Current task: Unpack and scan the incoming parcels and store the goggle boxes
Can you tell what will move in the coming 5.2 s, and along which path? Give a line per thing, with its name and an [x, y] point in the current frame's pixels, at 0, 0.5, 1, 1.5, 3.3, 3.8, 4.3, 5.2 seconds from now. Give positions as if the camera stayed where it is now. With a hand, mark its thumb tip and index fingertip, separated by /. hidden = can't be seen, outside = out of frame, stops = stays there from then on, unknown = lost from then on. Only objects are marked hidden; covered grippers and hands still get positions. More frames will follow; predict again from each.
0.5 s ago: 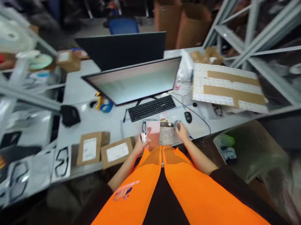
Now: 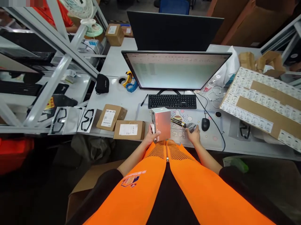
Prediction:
silver goggle box: [161, 124] [167, 123] [162, 123] [158, 120] [91, 120] stops
gray handheld barcode scanner: [192, 128] [193, 129] [184, 139] [190, 126] [193, 130] stops
small white paper scrap: hidden hidden hidden hidden [107, 125] [191, 148] hidden hidden
left hand: [161, 132]/[158, 124] [165, 129]/[160, 122] [156, 122]/[165, 123] [157, 124]/[161, 123] [112, 125]/[111, 121] [176, 138]/[180, 140] [124, 126]/[123, 124] [120, 116]/[103, 107]
right hand: [186, 129]/[197, 125] [192, 136]/[194, 133] [187, 147]/[185, 143] [190, 134]/[192, 129] [168, 137]/[172, 128] [194, 150]/[194, 146] unknown

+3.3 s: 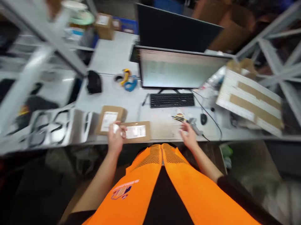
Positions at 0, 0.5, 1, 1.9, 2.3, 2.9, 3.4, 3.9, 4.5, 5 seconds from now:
cardboard parcel with handwritten label: [111, 120] [111, 120] [111, 120] [111, 117] [120, 111] [167, 131] stops
flat cardboard parcel with white label: [136, 132] [136, 132] [136, 132] [135, 131] [143, 129] stops
gray handheld barcode scanner: [194, 126] [194, 126] [194, 126] [194, 126] [194, 126] [195, 121] [200, 122] [198, 135] [204, 119] [223, 115]
small white paper scrap: [116, 128] [202, 140] hidden hidden hidden hidden hidden hidden hidden hidden
left hand: [122, 128]/[119, 123] [191, 133]/[191, 135] [133, 128]/[130, 126] [123, 118]/[100, 110] [133, 123]/[100, 107] [175, 134]/[158, 126] [159, 133]/[154, 130] [156, 140]/[154, 136] [176, 139]/[159, 129] [173, 140]/[159, 129]
right hand: [181, 133]/[182, 125] [206, 142]/[204, 139] unknown

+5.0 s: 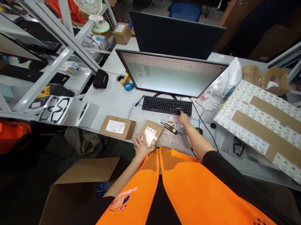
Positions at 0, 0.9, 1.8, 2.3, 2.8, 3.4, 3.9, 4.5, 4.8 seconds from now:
cardboard parcel with handwritten label: [150, 134] [147, 130] [150, 124] [151, 127] [158, 135] [157, 135] [156, 135] stops
yellow and black utility knife: [169, 128] [172, 130] [169, 123] [169, 141] [174, 129] [176, 139] [174, 142] [157, 137] [159, 139]
left hand: [153, 147]/[142, 133] [142, 131]/[144, 125] [143, 119]/[140, 121] [142, 134]/[142, 135] [151, 129]/[152, 127] [147, 127]/[147, 129] [146, 127]/[146, 126] [150, 140]/[144, 125] [150, 140]/[144, 125]
right hand: [176, 116]/[179, 113] [168, 125]/[165, 126] [166, 124]/[166, 122] [164, 132]/[165, 135] [166, 120]/[167, 120] [170, 136]/[168, 131] [173, 145]/[171, 139] [147, 137]/[148, 135] [149, 137]/[149, 135]

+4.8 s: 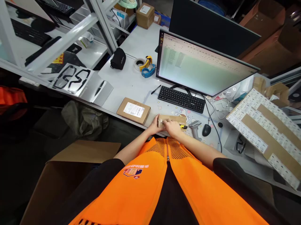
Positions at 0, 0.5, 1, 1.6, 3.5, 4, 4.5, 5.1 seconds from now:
cardboard parcel with handwritten label: [171, 122] [173, 123] [171, 123] [170, 123] [215, 147] hidden hidden hidden
silver goggle box: hidden hidden [175, 121] [175, 121] [175, 121] [175, 121] [173, 120] [167, 116]
yellow and black utility knife: [181, 126] [193, 125] [183, 131] stops
left hand: [165, 128]/[158, 114] [164, 125]/[166, 113] [166, 114]/[166, 115] [169, 119]/[173, 120] [189, 121]/[192, 117] unknown
right hand: [165, 125]/[164, 123] [192, 126]/[192, 125] [181, 124]/[181, 120] [182, 132]/[177, 129] [256, 182]/[255, 160] unknown

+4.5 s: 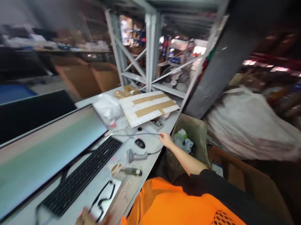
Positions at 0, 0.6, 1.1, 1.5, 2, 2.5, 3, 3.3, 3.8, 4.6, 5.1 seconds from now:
flat cardboard parcel with white label: outside outside outside outside outside outside outside outside [103, 209] [106, 207] [107, 207]
silver goggle box: [104, 200] [99, 205] [105, 205] outside hidden hidden hidden hidden hidden hidden hidden
gray handheld barcode scanner: [135, 156] [133, 155] [125, 160] [128, 159] [134, 159] [132, 160] [128, 163] [128, 163] [131, 161] [100, 202] [107, 173]
left hand: [123, 179]/[114, 166] [113, 215]/outside [113, 218]/[88, 221] outside unknown
right hand: [162, 133]/[161, 131] [137, 160]/[138, 149] [136, 163]/[138, 163] [134, 158]/[139, 157] [140, 159]/[140, 157] [141, 159]/[139, 152] [123, 154]/[122, 148] [116, 160]/[113, 155] [141, 159]/[139, 150] [126, 181]/[123, 178] [122, 167]/[123, 161]

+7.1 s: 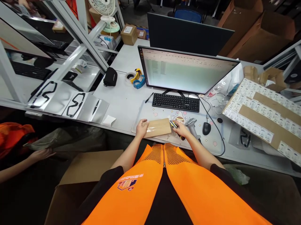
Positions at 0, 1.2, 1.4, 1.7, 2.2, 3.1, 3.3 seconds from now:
yellow and black utility knife: hidden [172, 126] [179, 125] [176, 141] [174, 134] hidden hidden
left hand: [148, 122]/[147, 121] [161, 145]/[159, 140] [161, 130]/[163, 127] [155, 116]/[152, 108] [146, 121]/[146, 121] [151, 132]/[144, 120] [151, 132]/[144, 120]

